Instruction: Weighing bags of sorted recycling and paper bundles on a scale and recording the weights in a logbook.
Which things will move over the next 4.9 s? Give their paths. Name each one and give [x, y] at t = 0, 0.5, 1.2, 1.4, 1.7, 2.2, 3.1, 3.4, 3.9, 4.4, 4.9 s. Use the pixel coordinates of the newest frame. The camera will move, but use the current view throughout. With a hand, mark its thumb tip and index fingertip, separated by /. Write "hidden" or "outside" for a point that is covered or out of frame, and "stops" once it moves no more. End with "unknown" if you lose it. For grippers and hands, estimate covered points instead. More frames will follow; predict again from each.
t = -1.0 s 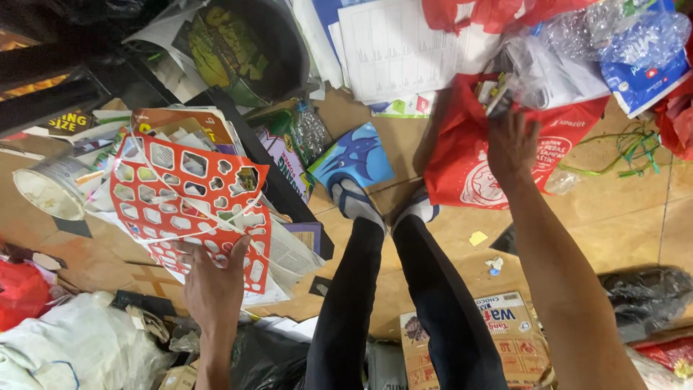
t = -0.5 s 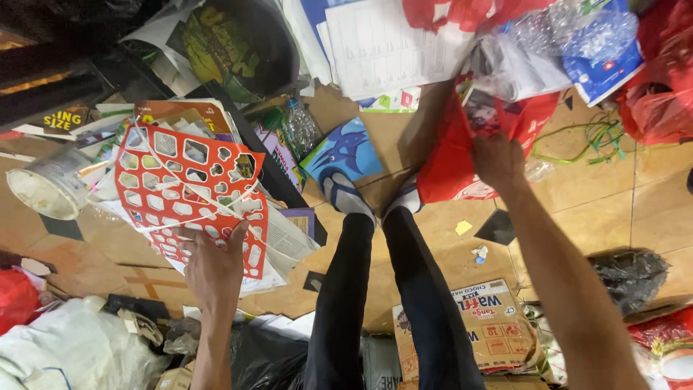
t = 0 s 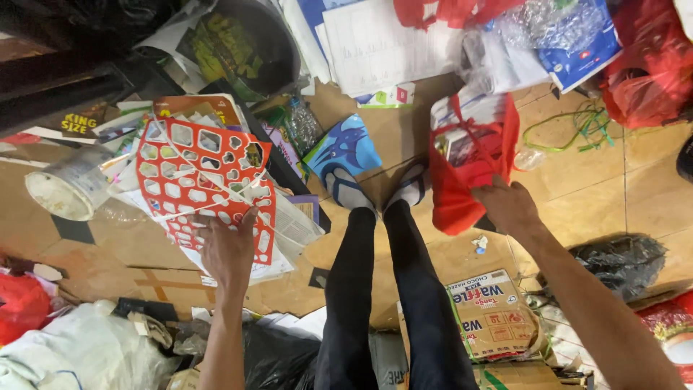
red printed tote bag filled with papers: [472, 160] [459, 243] [348, 341] [272, 355] [200, 289] [155, 297] [187, 272] [195, 283] [157, 271] stops
left hand: [257, 208]/[185, 217] [261, 241]/[222, 238] [336, 271]/[363, 259] [282, 265]/[295, 241] [235, 234]/[251, 213] [212, 239]/[213, 215] [193, 222]/[223, 219] [206, 261]/[211, 248] [282, 322]/[283, 309] [347, 375]/[351, 360] outside/[350, 377]
right hand: [492, 206]/[476, 193] [496, 314]/[466, 294] outside outside [165, 376]/[168, 363] [159, 307]/[130, 277] [246, 232]/[269, 190] [290, 232]/[312, 197] [428, 270]/[431, 255] [530, 283]/[527, 268] [533, 323]/[523, 306]

